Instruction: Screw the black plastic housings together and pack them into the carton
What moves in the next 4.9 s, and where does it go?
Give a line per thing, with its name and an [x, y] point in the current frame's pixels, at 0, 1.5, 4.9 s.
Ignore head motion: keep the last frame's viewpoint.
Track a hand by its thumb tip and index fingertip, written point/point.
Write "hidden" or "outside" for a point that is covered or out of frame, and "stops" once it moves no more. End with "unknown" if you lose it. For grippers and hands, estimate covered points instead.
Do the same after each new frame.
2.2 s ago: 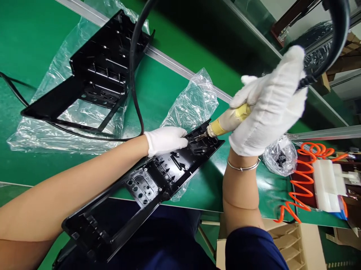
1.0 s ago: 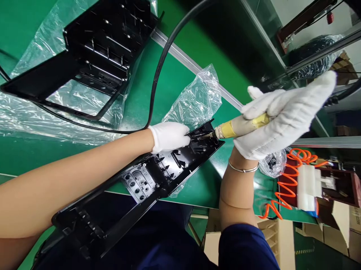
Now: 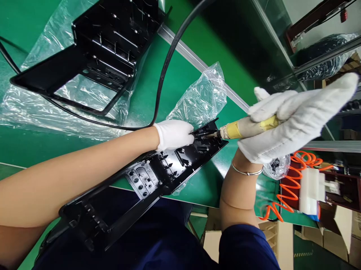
black plastic housing: [155, 176] [154, 178] [162, 162]
right hand: [299, 97]/[271, 110] [308, 93]/[269, 114] unknown

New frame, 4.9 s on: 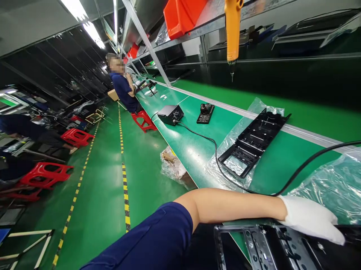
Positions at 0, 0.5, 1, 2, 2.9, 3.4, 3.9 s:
black plastic housing: [282, 249] [281, 247] [278, 257] [270, 256] [274, 255] stops
left hand: [344, 242]/[325, 237] [327, 238]/[328, 232] [335, 239]/[323, 237] [328, 236]/[322, 237] [333, 237]/[323, 237] stops

